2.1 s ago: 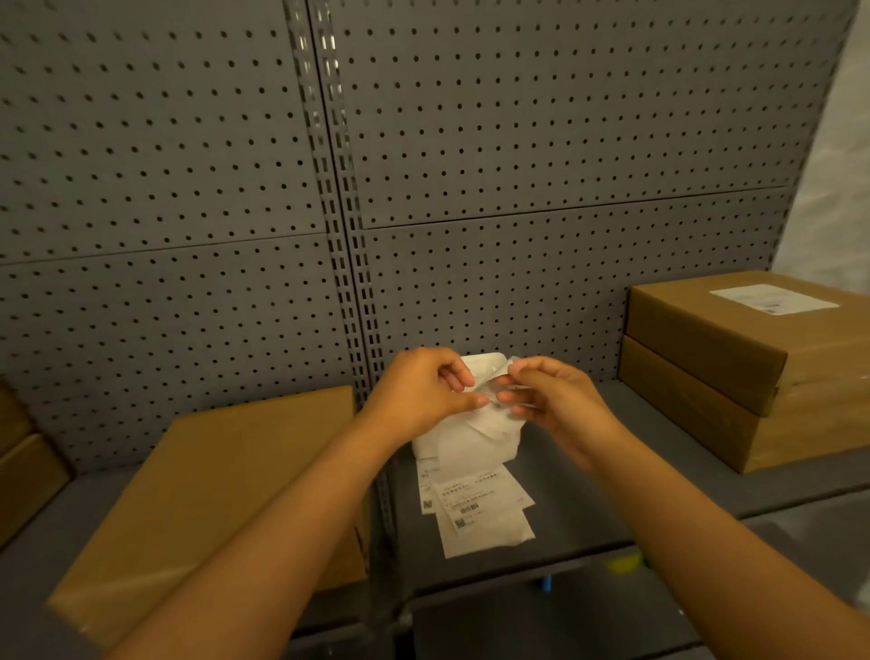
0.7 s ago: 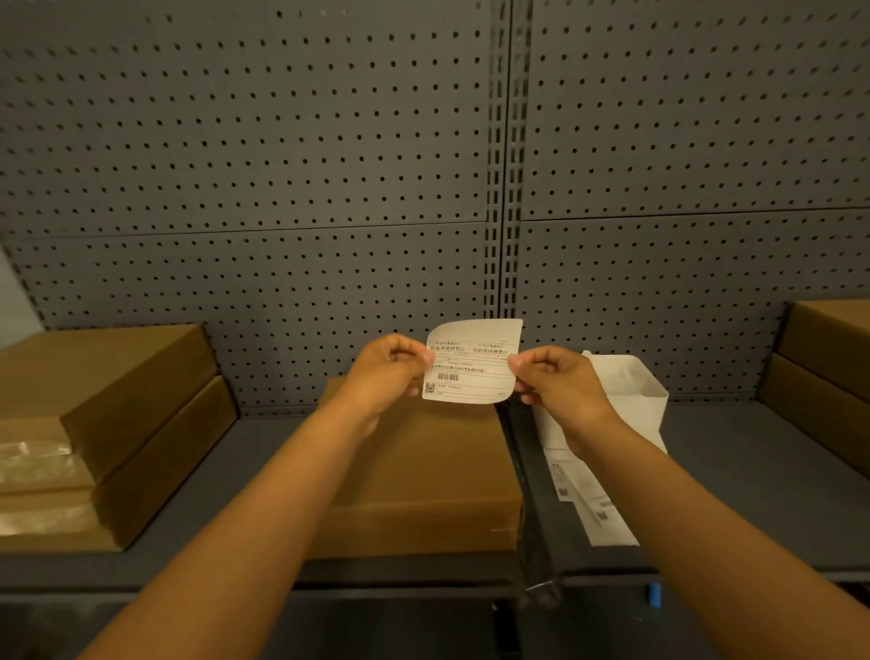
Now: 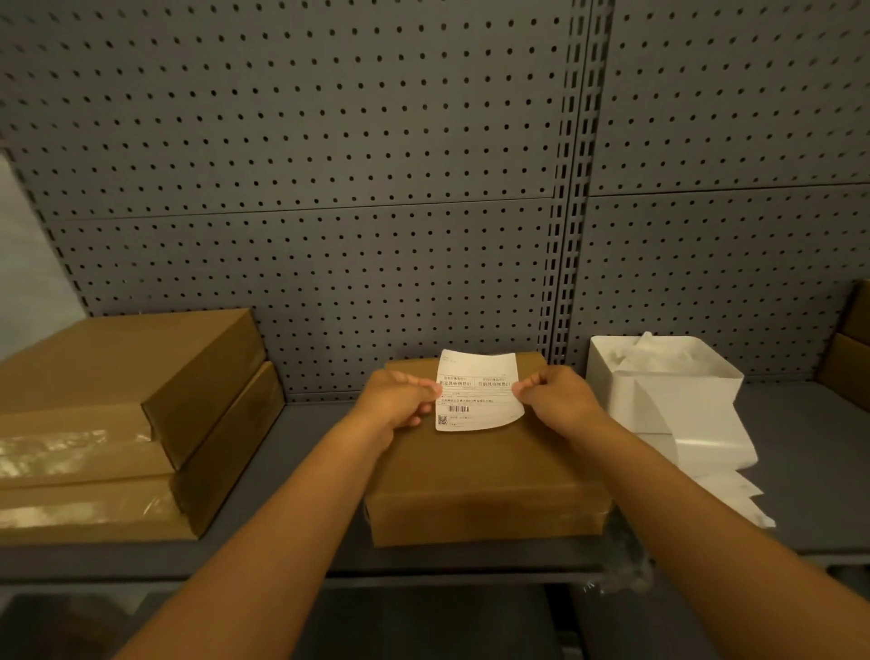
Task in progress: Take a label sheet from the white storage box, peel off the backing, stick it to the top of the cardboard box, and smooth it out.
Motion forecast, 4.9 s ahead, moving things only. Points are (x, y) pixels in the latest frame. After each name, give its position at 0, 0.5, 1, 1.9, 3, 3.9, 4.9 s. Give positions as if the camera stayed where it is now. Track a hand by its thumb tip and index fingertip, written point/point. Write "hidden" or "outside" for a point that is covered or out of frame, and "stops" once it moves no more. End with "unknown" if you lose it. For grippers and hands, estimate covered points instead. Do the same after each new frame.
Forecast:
white shipping label: (478, 391) (477, 401) stops
left hand: (438, 388)/(438, 390) (440, 397)/(438, 401) (440, 401)/(439, 405) (461, 401)/(475, 398) (463, 439)/(476, 425) (479, 430)/(463, 379) (480, 414)/(475, 371)
right hand: (517, 380)/(522, 393) (512, 393)/(521, 402) (514, 393)/(522, 401) (486, 398)/(474, 409) (499, 432)/(492, 433) (487, 411)/(484, 378) (479, 413)/(467, 377)

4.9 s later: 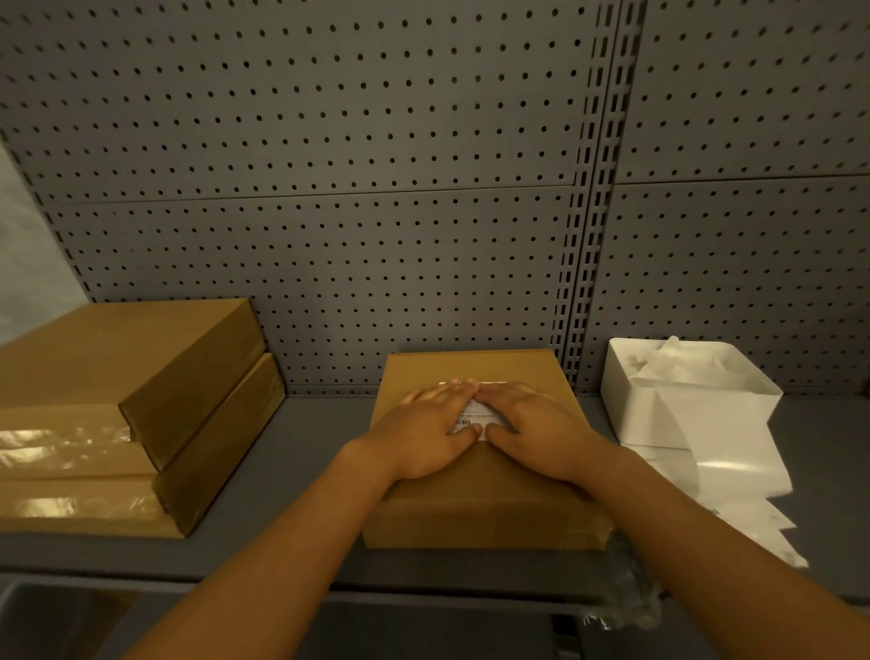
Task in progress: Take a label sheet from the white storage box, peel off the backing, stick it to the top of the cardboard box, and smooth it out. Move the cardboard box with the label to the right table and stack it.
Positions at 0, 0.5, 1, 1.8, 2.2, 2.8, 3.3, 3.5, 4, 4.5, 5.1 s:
white shipping label: (477, 412) (477, 404) (478, 403) (476, 406) (478, 405) (478, 403) (479, 404) (479, 404) (479, 404) (495, 322) (808, 264)
flat cardboard box: (483, 456) (483, 456) (483, 456) (483, 456) (483, 456) (483, 456) (481, 442) (481, 442) (477, 435) (489, 355) (866, 296)
left hand: (480, 423)/(479, 375) (481, 424)/(472, 373) (473, 425)/(474, 390) (457, 406)/(452, 383) (445, 409)/(451, 379) (482, 409)/(474, 370) (401, 396)/(384, 377) (403, 403)/(394, 395) (395, 405)/(376, 389) (390, 331)/(361, 299) (660, 290)/(601, 257)
right hand: (479, 422)/(469, 381) (482, 415)/(486, 373) (490, 425)/(483, 391) (495, 411)/(491, 387) (510, 410)/(500, 382) (486, 407)/(489, 372) (550, 405)/(559, 381) (554, 411)/(568, 398) (554, 407)/(568, 390) (596, 336)/(621, 302) outside

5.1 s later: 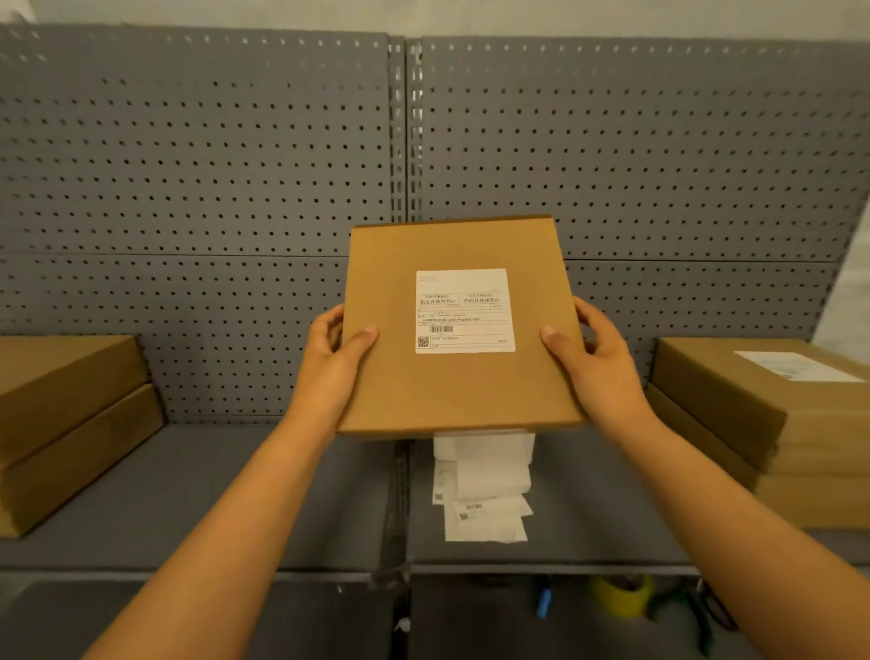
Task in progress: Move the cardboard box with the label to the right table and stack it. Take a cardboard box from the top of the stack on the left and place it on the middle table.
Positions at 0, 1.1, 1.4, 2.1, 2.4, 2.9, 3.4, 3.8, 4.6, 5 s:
white shipping label: (464, 312) (744, 254) (857, 255) outside outside (844, 312) (841, 310) (841, 310) hidden hidden
flat cardboard box: (461, 328) (800, 272) outside outside outside outside outside outside hidden hidden
left hand: (371, 325)/(350, 304) (645, 276)/(603, 247) (775, 283)/(706, 248) (826, 322)/(774, 304) (814, 318)/(783, 307) (774, 319)/(724, 316) (773, 288)/(731, 277) (656, 341)/(638, 305) (138, 487)/(138, 447) outside
right hand: (545, 324)/(569, 294) (855, 274)/(867, 245) outside outside outside outside outside (733, 332)/(704, 294) (291, 437)/(265, 393) (148, 409)/(126, 373)

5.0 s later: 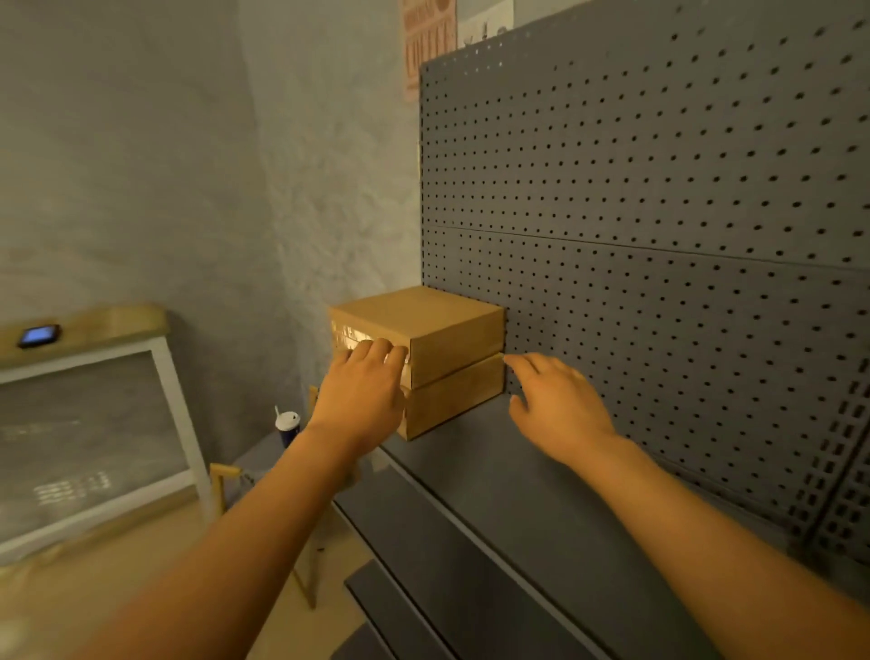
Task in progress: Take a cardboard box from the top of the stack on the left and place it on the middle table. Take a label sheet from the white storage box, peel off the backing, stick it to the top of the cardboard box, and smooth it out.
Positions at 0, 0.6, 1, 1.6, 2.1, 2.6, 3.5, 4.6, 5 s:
flat cardboard box: (419, 331) (426, 342) (434, 349) (457, 325) (526, 295) (649, 385) (630, 496) (619, 483) (619, 483)
left hand: (391, 384)/(401, 352) (360, 311)/(354, 295) (358, 300)/(352, 299) (368, 294)/(369, 299) (429, 282)/(430, 262) (554, 362)/(536, 332) (577, 440)/(554, 426) outside outside
right hand: (513, 389)/(504, 348) (445, 319)/(477, 312) (413, 316)/(450, 331) (443, 318)/(482, 312) (521, 303)/(581, 283) (703, 416)/(782, 396) (704, 509)/(755, 532) outside outside

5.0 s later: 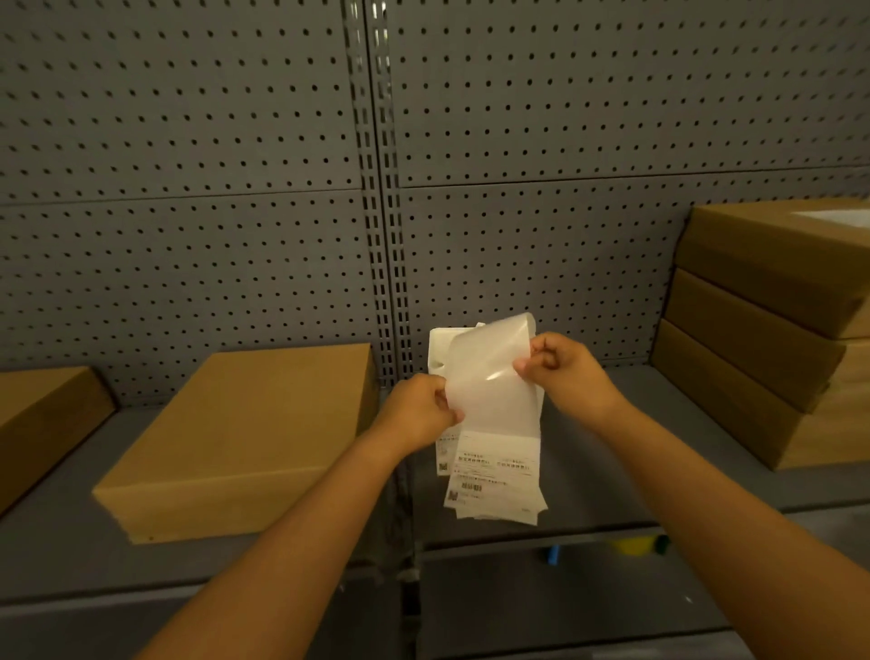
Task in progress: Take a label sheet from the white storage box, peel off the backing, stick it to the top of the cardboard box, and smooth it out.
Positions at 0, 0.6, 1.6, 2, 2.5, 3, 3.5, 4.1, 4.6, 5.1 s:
white shipping label: (495, 475) (517, 415) (483, 412) (473, 402) (480, 400) (523, 389) (529, 392) (533, 403) (569, 393) (649, 427)
white backing paper strip: (492, 378) (484, 321) (501, 310) (518, 327) (519, 319) (486, 310) (476, 321) (480, 328) (479, 334) (511, 353)
left hand: (464, 412)/(456, 408) (461, 349)/(454, 352) (466, 363)/(483, 365) (479, 363)/(484, 364) (489, 364)/(491, 365) (467, 351)/(472, 359) (437, 346)/(442, 352) (427, 335)/(432, 351) (419, 355)/(430, 366) (456, 368)/(459, 384)
right hand: (515, 360)/(524, 367) (508, 355)/(506, 350) (470, 359)/(483, 374) (480, 366)/(483, 375) (494, 366)/(491, 375) (529, 363)/(522, 373) (569, 371)/(560, 382) (583, 377)/(578, 391) (635, 393)/(627, 400) (661, 382)/(650, 392)

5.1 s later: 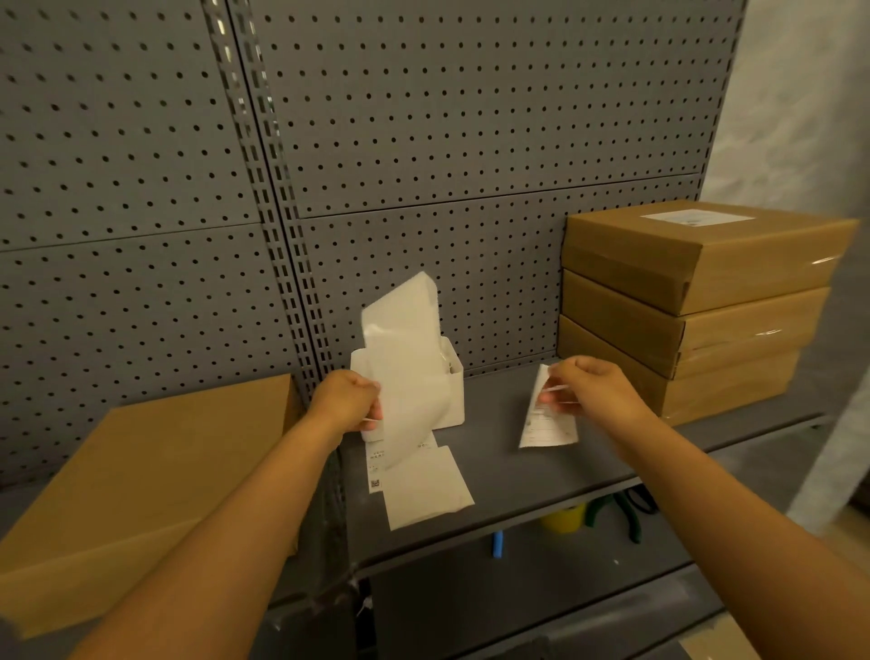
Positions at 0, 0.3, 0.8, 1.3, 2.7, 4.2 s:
white shipping label: (548, 412) (487, 413) (430, 421) (359, 410) (154, 392) (180, 441)
white backing paper strip: (405, 365) (428, 383) (388, 434) stops
left hand: (376, 386)/(379, 400) (406, 402)/(388, 406) (403, 385)/(400, 389) (324, 406)/(328, 404) (95, 402)/(100, 401) (131, 444)/(125, 452)
right hand: (553, 371)/(545, 381) (503, 362)/(493, 373) (443, 370)/(433, 382) (366, 366)/(357, 376) (201, 380)/(205, 382) (223, 427)/(233, 427)

